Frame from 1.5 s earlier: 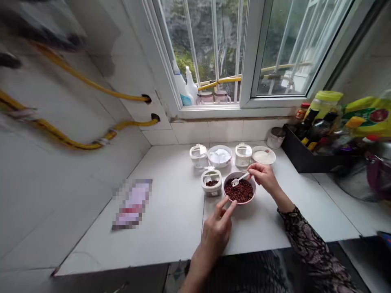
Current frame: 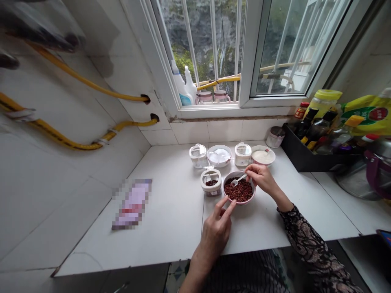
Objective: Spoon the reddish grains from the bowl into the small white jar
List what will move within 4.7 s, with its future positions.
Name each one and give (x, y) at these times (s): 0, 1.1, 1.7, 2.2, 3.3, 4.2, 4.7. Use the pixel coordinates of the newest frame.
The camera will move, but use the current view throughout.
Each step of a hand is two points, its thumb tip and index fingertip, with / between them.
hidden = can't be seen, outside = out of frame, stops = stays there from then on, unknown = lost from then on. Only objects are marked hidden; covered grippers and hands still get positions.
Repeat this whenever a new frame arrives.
small white plastic spoon: (239, 180) (227, 173) (238, 175) (237, 178) (239, 178) (238, 177) (220, 176)
right hand: (246, 172)/(244, 174) (234, 170)/(232, 171) (248, 168)/(245, 171) (246, 169)/(245, 171) (247, 170)/(244, 173) (246, 168)/(246, 170) (230, 174)/(227, 176)

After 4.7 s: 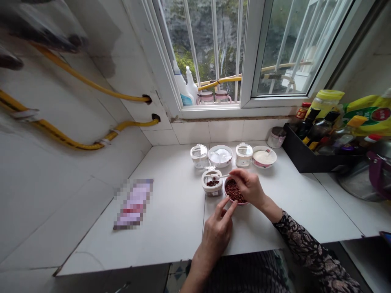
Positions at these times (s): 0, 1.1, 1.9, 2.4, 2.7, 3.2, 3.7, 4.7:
small white plastic spoon: (222, 177) (238, 182) (220, 178) (242, 177) (239, 179) (239, 179) (236, 177) (240, 181)
right hand: (231, 175)/(228, 176) (246, 172)/(244, 174) (230, 178)/(226, 178) (249, 169)/(245, 173) (245, 171)/(243, 174) (247, 170)/(245, 173) (245, 167)/(245, 170) (248, 172)/(245, 175)

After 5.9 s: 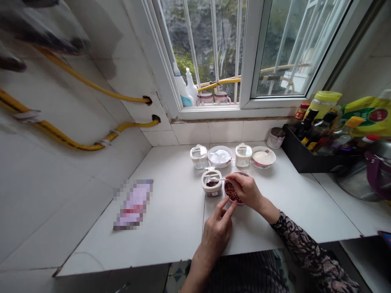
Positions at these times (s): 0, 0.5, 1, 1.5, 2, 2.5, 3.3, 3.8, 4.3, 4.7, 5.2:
small white plastic spoon: (218, 180) (241, 178) (240, 178) (239, 181) (240, 180) (237, 178) (231, 174) (237, 178) (238, 179) (227, 170) (237, 175)
right hand: (229, 179)/(225, 181) (248, 172)/(244, 175) (248, 170)/(246, 172) (246, 173)/(244, 175) (247, 172)/(246, 173) (247, 171)/(246, 171) (241, 170)/(237, 171) (244, 171)/(242, 174) (247, 170)/(245, 171) (236, 166)/(234, 167) (246, 168)/(243, 170)

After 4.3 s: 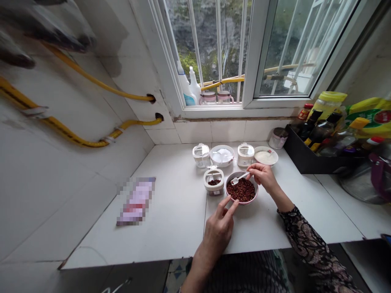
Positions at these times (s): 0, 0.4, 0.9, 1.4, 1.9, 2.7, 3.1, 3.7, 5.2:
small white plastic spoon: (239, 178) (229, 170) (239, 174) (240, 180) (240, 179) (239, 175) (240, 181) (239, 179) (220, 178)
right hand: (249, 170)/(247, 171) (239, 166)/(236, 167) (248, 168)/(245, 170) (247, 172)/(244, 174) (248, 171)/(247, 173) (248, 169)/(245, 171) (246, 173)/(244, 176) (246, 172)/(245, 174) (230, 178)/(226, 180)

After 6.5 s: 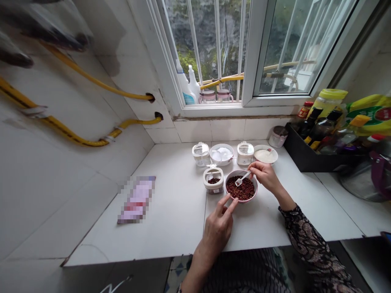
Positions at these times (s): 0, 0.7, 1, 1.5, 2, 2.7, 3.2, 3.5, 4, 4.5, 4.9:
small white plastic spoon: (243, 179) (240, 174) (223, 175) (243, 176) (241, 178) (228, 169) (239, 172) (239, 178) (241, 176) (240, 176) (223, 173)
right hand: (249, 169)/(248, 171) (247, 165)/(248, 167) (231, 173)/(228, 173) (249, 167)/(247, 171) (249, 167)/(248, 170) (237, 166)/(235, 166) (250, 165)/(248, 167) (246, 170)/(243, 173) (249, 168)/(247, 169) (249, 168)/(248, 169) (232, 171)/(229, 172)

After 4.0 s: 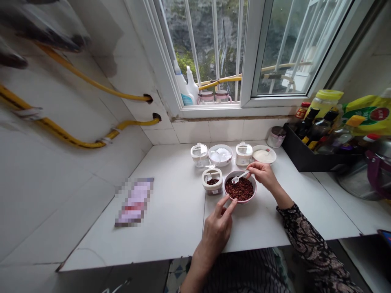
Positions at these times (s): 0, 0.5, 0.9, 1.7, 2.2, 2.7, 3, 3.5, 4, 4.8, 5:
small white plastic spoon: (240, 177) (239, 176) (222, 174) (239, 176) (237, 176) (225, 175) (240, 175) (238, 177) (239, 177) (222, 176) (232, 172)
right hand: (247, 168)/(246, 170) (247, 168)/(247, 170) (231, 172)/(228, 173) (246, 169)/(244, 171) (246, 167)/(245, 169) (236, 173)/(231, 174) (247, 168)/(244, 171) (246, 168)/(243, 171) (246, 169)/(244, 172) (230, 174)/(226, 175) (242, 168)/(238, 169)

